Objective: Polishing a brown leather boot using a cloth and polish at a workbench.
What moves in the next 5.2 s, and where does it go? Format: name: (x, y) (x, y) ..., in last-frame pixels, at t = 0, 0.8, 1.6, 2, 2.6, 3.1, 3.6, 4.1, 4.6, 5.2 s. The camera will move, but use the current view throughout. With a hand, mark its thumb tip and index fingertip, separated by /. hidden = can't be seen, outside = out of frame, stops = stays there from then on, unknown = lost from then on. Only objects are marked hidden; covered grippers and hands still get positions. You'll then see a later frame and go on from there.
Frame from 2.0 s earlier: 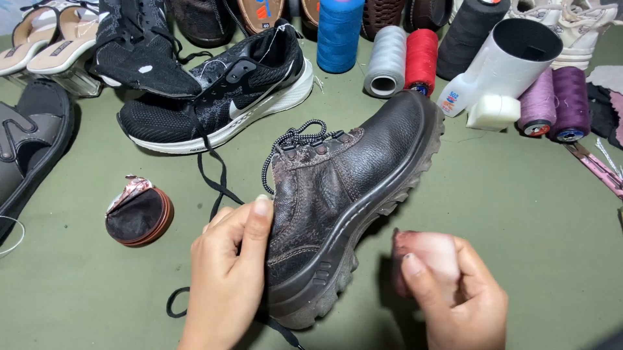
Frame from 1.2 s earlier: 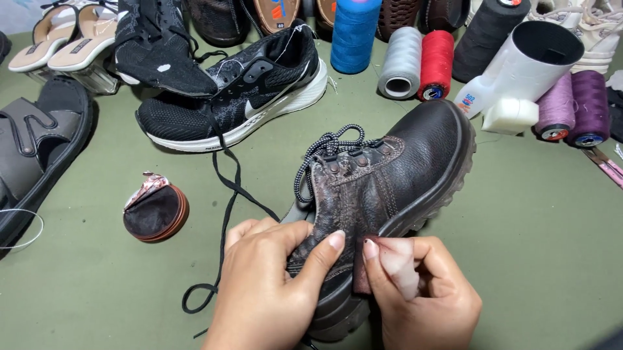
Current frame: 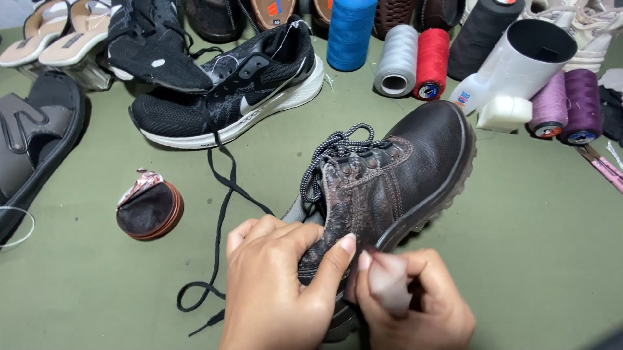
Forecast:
brown leather boot with speckled laces: (378, 202) (375, 203) (369, 202) (374, 198) (398, 208) (372, 181) (363, 182) stops
polish-stained white sponge: (383, 280) (374, 289) (393, 262) (376, 274) (423, 276) (396, 265) (389, 270) (388, 274) (417, 295) (349, 331)
round shoe polish tin: (149, 209) (149, 209) (149, 209) (149, 209) (149, 209) (149, 209) (149, 209) (169, 243) (304, 279) (321, 299)
left hand: (349, 242)/(318, 268) (346, 240)/(315, 269) (325, 228)/(319, 267) (323, 225)/(305, 272) (378, 271)/(357, 279) (361, 260)/(341, 222) (175, 243)/(68, 215) (218, 252)/(120, 228) (340, 286)/(248, 241) (286, 344)/(270, 273)
right hand: (365, 252)/(373, 270) (352, 263)/(363, 285) (373, 235)/(378, 262) (362, 242)/(364, 274) (433, 258)/(409, 254) (419, 254)/(387, 243) (408, 265)/(378, 251) (391, 270)/(369, 258) (385, 325)/(404, 258) (380, 332)/(355, 301)

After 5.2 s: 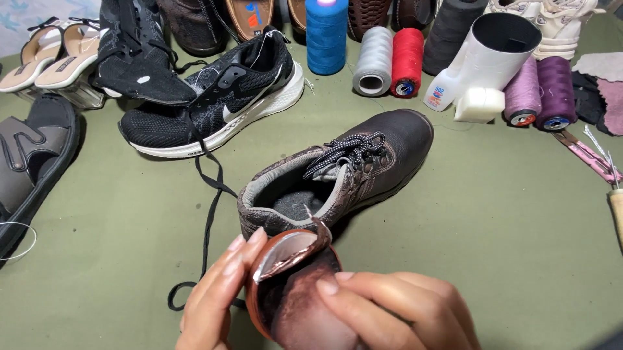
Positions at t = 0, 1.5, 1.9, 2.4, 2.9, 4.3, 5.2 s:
polish-stained white sponge: (313, 313) (342, 306) (338, 308) (317, 320) (344, 304) (344, 314) (325, 303)
round shoe polish tin: (292, 287) (304, 286) (314, 283) (310, 286) (318, 280) (306, 281) (304, 273)
left hand: (259, 327)/(247, 267) (257, 318)/(255, 274) (271, 312)/(279, 273) (259, 301)/(273, 251) (323, 275)/(270, 251) (262, 275)/(258, 265) (252, 301)/(275, 262)
right hand: (340, 312)/(321, 286) (327, 305)/(334, 286) (330, 324)/(331, 285) (320, 301)/(310, 341) (330, 305)/(324, 295) (343, 293)/(326, 318) (316, 297)/(315, 279)

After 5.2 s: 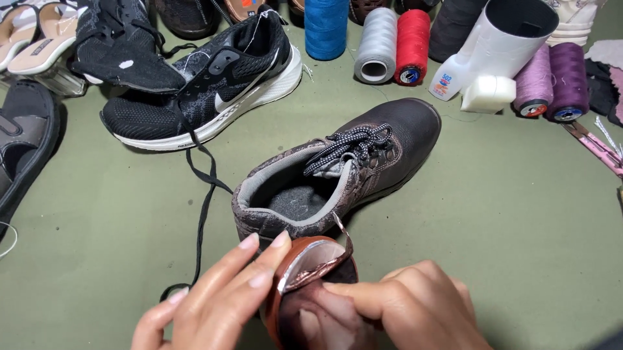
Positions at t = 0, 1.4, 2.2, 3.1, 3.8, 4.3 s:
polish-stained white sponge: (331, 316) (310, 320) (397, 335) (328, 324) (329, 327) outside
round shoe polish tin: (310, 290) (306, 288) outside (291, 295) (302, 298) outside
left hand: (250, 320)/(274, 273) (284, 297)/(270, 262) outside/(295, 293) (290, 338)/(263, 307) (281, 330)/(269, 298) outside/(271, 231)
right hand: (321, 309)/(320, 289) (320, 308)/(324, 328) (470, 316)/(400, 341) (315, 312)/(326, 320) (327, 320)/(319, 311) (313, 349)/(309, 343)

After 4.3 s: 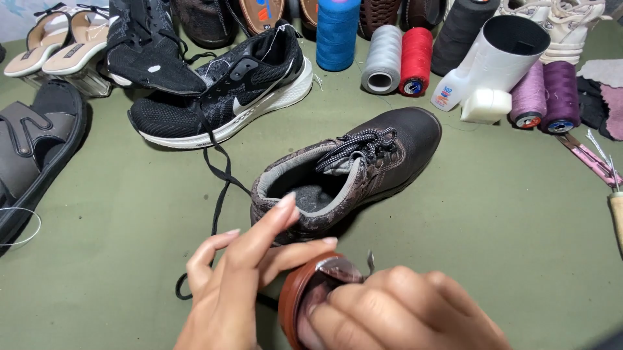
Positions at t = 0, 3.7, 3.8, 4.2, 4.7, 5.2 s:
brown leather boot with speckled laces: (346, 176) (346, 176) (346, 176) (346, 176) (346, 191) (314, 181)
polish-stained white sponge: (313, 313) (385, 250) (385, 249) (401, 244) (445, 237) (456, 229)
round shoe polish tin: (319, 297) (116, 239) stops
right hand: (327, 310)/(322, 308) (407, 260)/(390, 233) (410, 257)/(392, 232) (423, 246)/(384, 230) (471, 238)/(431, 236) (483, 229)/(442, 226)

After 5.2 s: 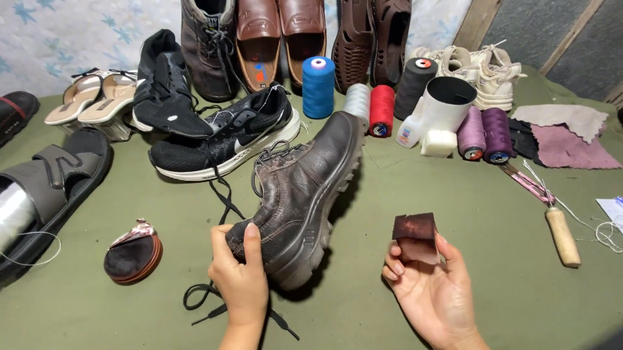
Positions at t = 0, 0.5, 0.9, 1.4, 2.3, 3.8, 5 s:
brown leather boot with speckled laces: (300, 199) (307, 199) (304, 199) (303, 199) (303, 199) (333, 230) (343, 256)
polish-stained white sponge: (416, 237) (409, 233) (407, 235) (405, 236) (396, 238) (456, 258) (402, 284)
left hand: (249, 230)/(242, 240) (257, 231)/(246, 239) (254, 232)/(247, 240) (256, 230)/(247, 239) (254, 229)/(245, 239) (312, 273)/(314, 304) (311, 321)/(306, 291)
right hand: (436, 236)/(405, 236) (426, 231)/(402, 229) (424, 234)/(400, 230) (423, 234)/(405, 231) (414, 238)/(399, 228) (490, 265)/(442, 247) (431, 284)/(383, 277)

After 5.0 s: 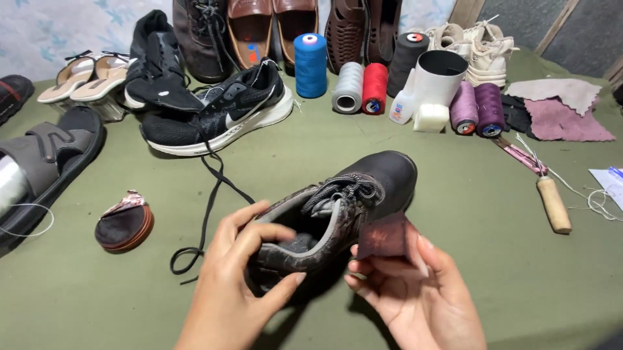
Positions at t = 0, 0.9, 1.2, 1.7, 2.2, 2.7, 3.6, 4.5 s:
brown leather boot with speckled laces: (333, 222) (328, 222) (321, 217) (340, 223) (339, 223) (341, 224) (332, 219) (324, 219)
polish-stained white sponge: (389, 244) (351, 286) (347, 294) (344, 298) (336, 314) (342, 310) (377, 270) (343, 287)
left hand: (297, 275)/(291, 243) (279, 230)/(267, 236) (283, 232)/(268, 244) (314, 245)/(297, 233) (316, 243)/(301, 242) (319, 243)/(303, 243) (307, 235)/(286, 214) (290, 235)/(283, 220)
right hand: (418, 243)/(372, 239) (357, 298)/(345, 272) (347, 289)/(344, 278) (347, 298)/(335, 270) (326, 299)/(322, 294) (337, 290)/(333, 289) (367, 291)/(378, 242) (326, 280)/(330, 272)

